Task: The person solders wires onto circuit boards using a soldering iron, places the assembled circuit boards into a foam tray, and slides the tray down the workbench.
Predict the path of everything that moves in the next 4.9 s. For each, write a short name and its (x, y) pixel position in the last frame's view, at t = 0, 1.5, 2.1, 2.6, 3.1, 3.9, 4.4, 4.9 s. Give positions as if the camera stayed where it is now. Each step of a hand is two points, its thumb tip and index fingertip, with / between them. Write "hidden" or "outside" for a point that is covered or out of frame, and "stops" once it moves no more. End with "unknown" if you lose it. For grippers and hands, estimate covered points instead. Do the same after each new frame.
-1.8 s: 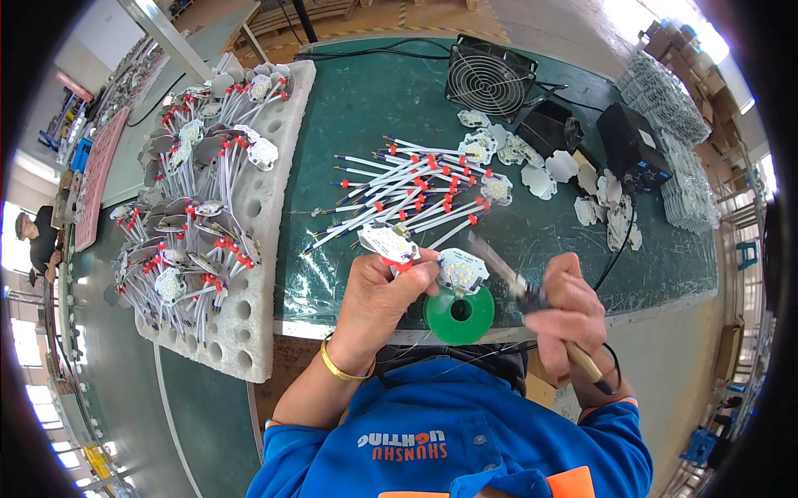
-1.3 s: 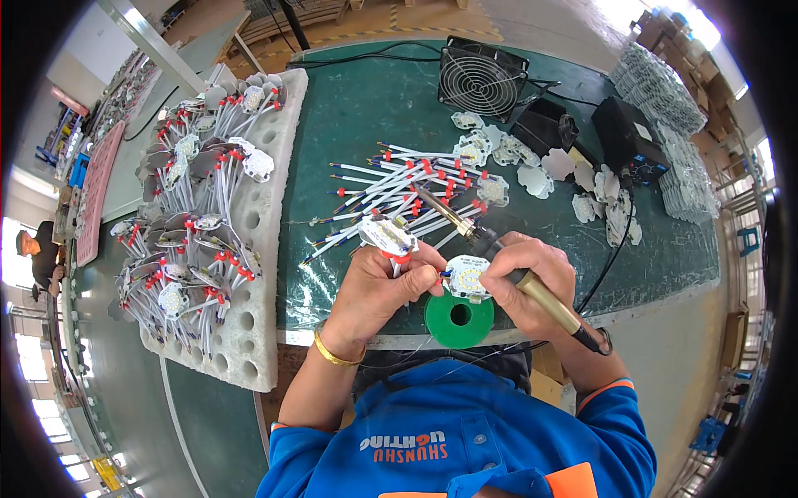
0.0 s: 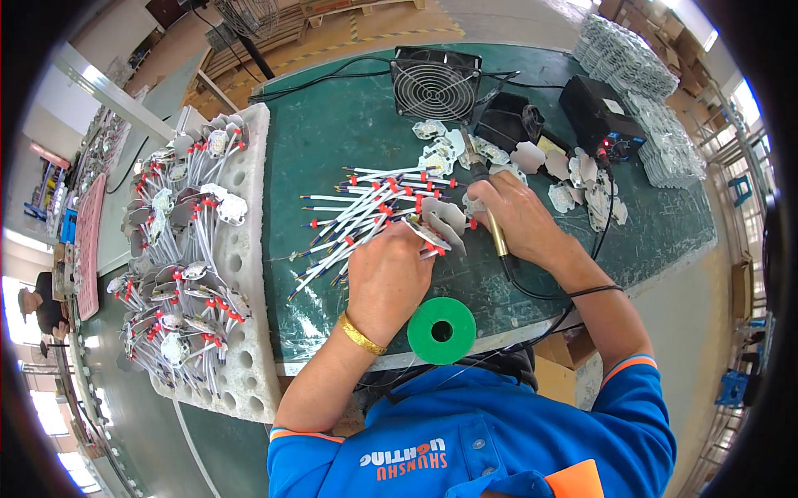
soldering iron with brass-colored handle: (486, 205) (526, 253) (524, 209) (513, 199) (505, 189) (517, 205) (517, 220) (543, 192)
bunch of wired LED circuit boards: (433, 232) (386, 223) (412, 240) (417, 229) (404, 217) (148, 448) hidden outside
white LED circuit board: (475, 202) (501, 256) (484, 244) (474, 238) (460, 210) (478, 208) (482, 215) (516, 164)
left hand: (430, 254)/(421, 247) (393, 218)/(403, 211) (439, 250)/(430, 242) (441, 249)/(427, 243) (424, 226)/(408, 219) (152, 443)/(148, 416) unknown
right hand: (482, 216)/(479, 195) (511, 251)/(509, 245) (491, 237)/(506, 210) (482, 224)/(492, 199) (487, 205)/(492, 183) (494, 213)/(501, 203) (491, 218)/(500, 206) (522, 178)/(531, 172)

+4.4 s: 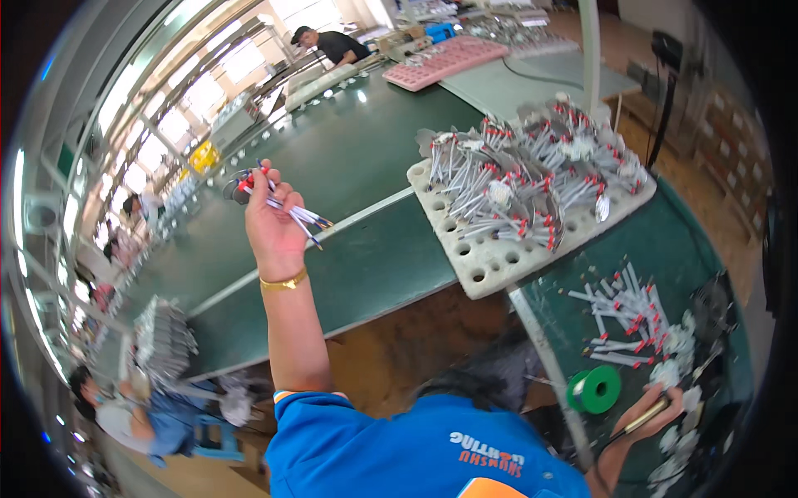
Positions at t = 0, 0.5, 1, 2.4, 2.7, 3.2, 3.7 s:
soldering iron with brass-colored handle: (665, 401) (674, 418) (666, 409) hidden (677, 393) stops
bunch of wired LED circuit boards: (253, 188) (296, 151) (305, 155) (309, 299) (333, 298) stops
white LED circuit board: (665, 376) (689, 389) (675, 386) hidden hidden (684, 366) (684, 367)
left hand: (255, 170)/(266, 163) (313, 143)/(325, 139) (310, 147)/(323, 146) (310, 308)/(309, 306) (335, 305)/(335, 303) stops
right hand: (661, 385)/(670, 385) (679, 399)/(685, 401) (666, 396)/(674, 395) (676, 379)/(684, 376) stops

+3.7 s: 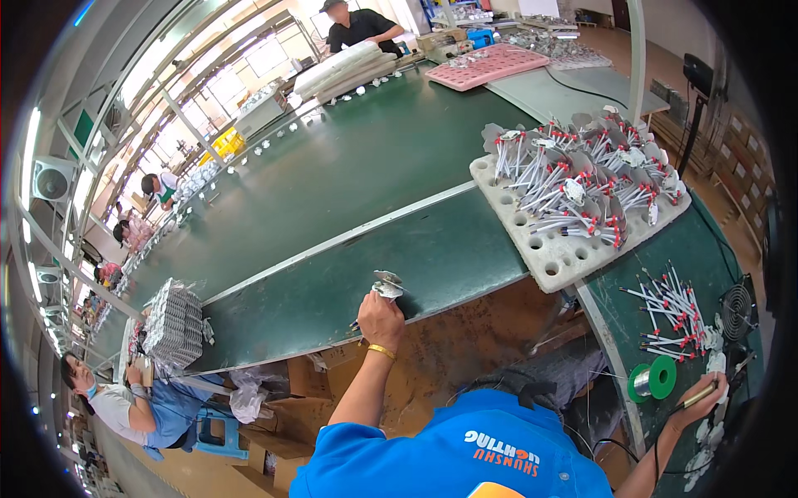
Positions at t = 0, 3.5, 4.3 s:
bunch of wired LED circuit boards: (385, 288) (293, 381) (672, 278)
white LED circuit board: (716, 364) hidden (710, 379)
empty white foam tray: hidden (311, 259) (343, 242)
empty white foam tray: hidden (326, 285) (350, 266)
left hand: (390, 299)/(386, 297) (305, 374)/(294, 351) (671, 287)/(674, 303)

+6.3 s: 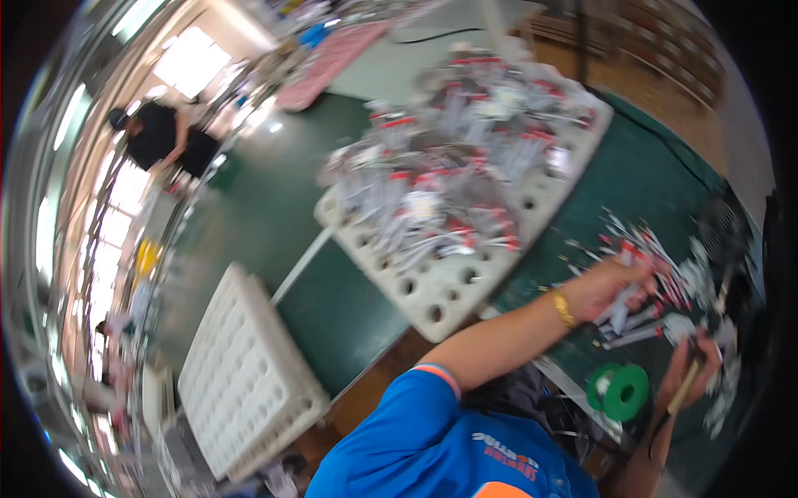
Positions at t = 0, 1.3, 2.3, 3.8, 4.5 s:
soldering iron with brass-colored handle: (698, 361) (697, 318) (683, 325) (705, 326) (706, 326)
bunch of wired LED circuit boards: (630, 264) (626, 271) (617, 257) (337, 265) (271, 300)
white LED circuit board: (678, 329) (677, 298) (664, 299) (687, 311) (690, 308)
foam tray full of wired boards: (461, 187) (461, 187) (461, 187) (450, 183) (402, 208)
left hand: (645, 258)/(660, 265) (644, 319)/(647, 303) (641, 301)/(641, 296) (372, 254)/(363, 265) (298, 276)/(306, 277)
right hand: (684, 342)/(699, 337) (682, 310)/(697, 304) (675, 317)/(690, 310) (693, 323)/(701, 320) (698, 316)/(704, 314)

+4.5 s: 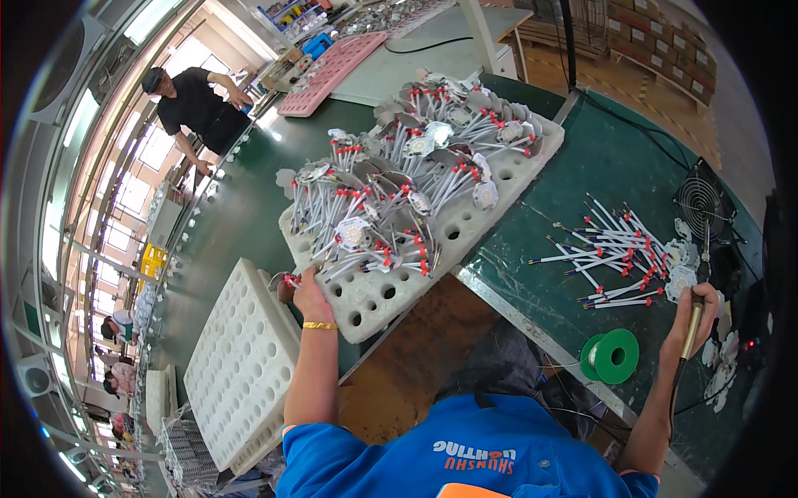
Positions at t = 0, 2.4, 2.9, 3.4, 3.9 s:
soldering iron with brass-colored handle: (698, 301) hidden hidden hidden (701, 323)
bunch of wired LED circuit boards: (288, 285) (199, 289) (218, 372) (205, 351) (377, 99)
white LED circuit board: (681, 285) hidden hidden hidden (687, 303)
foam tray full of wired boards: (411, 199) (212, 226) stops
empty white foam tray: (237, 364) (237, 364) (224, 381) (215, 349) (389, 137)
left hand: (314, 263)/(322, 266) (209, 291)/(200, 298) (229, 380)/(216, 376) (216, 355)/(209, 347) (380, 125)/(365, 118)

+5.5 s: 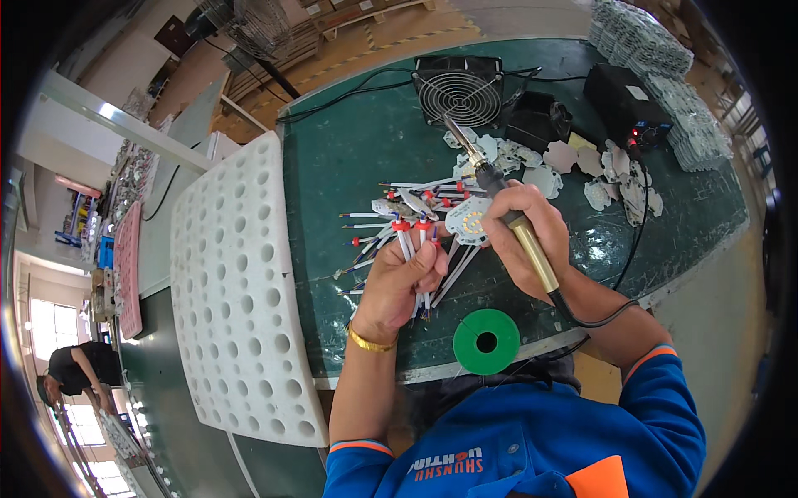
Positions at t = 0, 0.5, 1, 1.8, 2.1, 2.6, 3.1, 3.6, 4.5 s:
soldering iron with brass-colored handle: (511, 214) (502, 221) (499, 232) (501, 230) (497, 231) (497, 236) (557, 281) (561, 349) (559, 356)
bunch of wired LED circuit boards: (410, 220) (409, 231) (418, 237) (412, 240) (411, 240) (411, 243) (386, 293) (396, 302) (400, 299)
white LED circuit board: (470, 222) (463, 227) (464, 240) (463, 238) (461, 240) (460, 244) (443, 279) (453, 288) (462, 287)
left hand: (424, 242)/(444, 233) (442, 255)/(443, 248) (453, 261)/(448, 262) (452, 263)/(449, 259) (450, 264)/(447, 255) (450, 266)/(446, 261) (432, 313)/(434, 307) (441, 322)/(444, 317) (449, 319)/(451, 317)
right hand: (493, 220)/(500, 214) (484, 228)/(489, 219) (483, 241)/(486, 234) (483, 237)/(486, 229) (481, 241)/(485, 231) (479, 244)/(485, 235) (544, 318)/(540, 285) (564, 397)/(555, 349) (555, 357)/(547, 361)

